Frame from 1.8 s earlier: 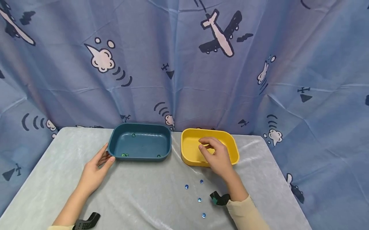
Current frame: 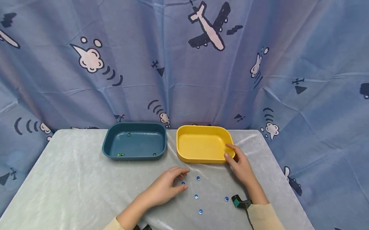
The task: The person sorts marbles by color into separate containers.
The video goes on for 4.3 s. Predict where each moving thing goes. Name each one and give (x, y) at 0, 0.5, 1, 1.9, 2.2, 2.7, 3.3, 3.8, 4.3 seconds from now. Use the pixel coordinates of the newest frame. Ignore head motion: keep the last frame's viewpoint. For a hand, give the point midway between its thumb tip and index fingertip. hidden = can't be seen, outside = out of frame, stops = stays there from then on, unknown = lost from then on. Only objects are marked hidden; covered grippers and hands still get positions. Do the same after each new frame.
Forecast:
blue glass marble: (183, 183) (183, 183) (182, 184) (188, 178) (193, 170) (195, 151) (192, 142) hidden hidden
left hand: (195, 178) (192, 180) (190, 185) (196, 178) (200, 171) (203, 154) (200, 143) (199, 142) (201, 144)

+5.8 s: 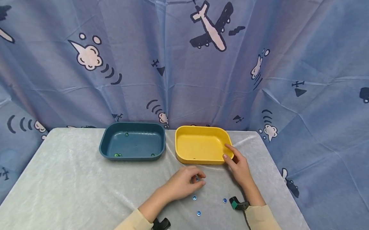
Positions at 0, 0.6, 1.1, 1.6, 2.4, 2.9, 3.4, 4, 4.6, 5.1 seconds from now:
blue glass marble: (197, 180) (197, 180) (196, 179) (196, 180) (198, 180) hidden hidden hidden (221, 159) (221, 159)
left hand: (212, 180) (209, 182) (205, 180) (205, 180) (206, 180) (209, 183) (207, 163) (201, 148) (199, 146) (198, 146)

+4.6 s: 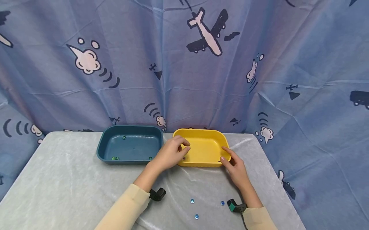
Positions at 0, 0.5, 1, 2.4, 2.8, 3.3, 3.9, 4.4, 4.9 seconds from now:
left hand: (196, 148) (196, 148) (195, 149) (206, 185) (204, 194) (201, 200) stops

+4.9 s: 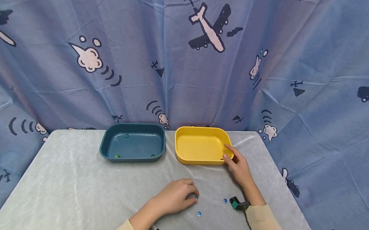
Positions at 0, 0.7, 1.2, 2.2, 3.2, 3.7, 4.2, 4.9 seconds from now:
blue glass marble: (197, 197) (202, 185) (204, 172) (198, 149) (193, 157) (193, 157) (193, 157) hidden
left hand: (204, 198) (209, 187) (212, 174) (206, 151) (202, 144) (203, 147) (203, 152) (211, 175)

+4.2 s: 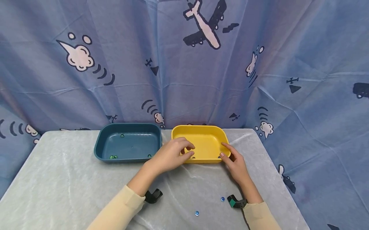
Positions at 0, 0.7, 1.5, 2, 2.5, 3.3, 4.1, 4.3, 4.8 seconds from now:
blue glass marble: (197, 213) (197, 213) (197, 213) (197, 213) (197, 213) (198, 215) (199, 211) (200, 210) (201, 202)
left hand: (200, 152) (208, 174) (211, 202) (210, 207) (207, 209) (205, 216) (207, 213) (208, 211) (208, 204)

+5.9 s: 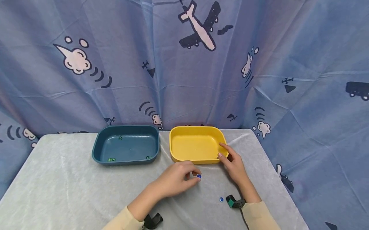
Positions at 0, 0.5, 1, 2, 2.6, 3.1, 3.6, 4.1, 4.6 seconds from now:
blue glass marble: (199, 176) (198, 164) (195, 154) (188, 148) (206, 159) (206, 159) (206, 159) (206, 159) hidden
left hand: (207, 177) (205, 166) (202, 156) (197, 148) (196, 147) (200, 151) (214, 170) (227, 186) (230, 196)

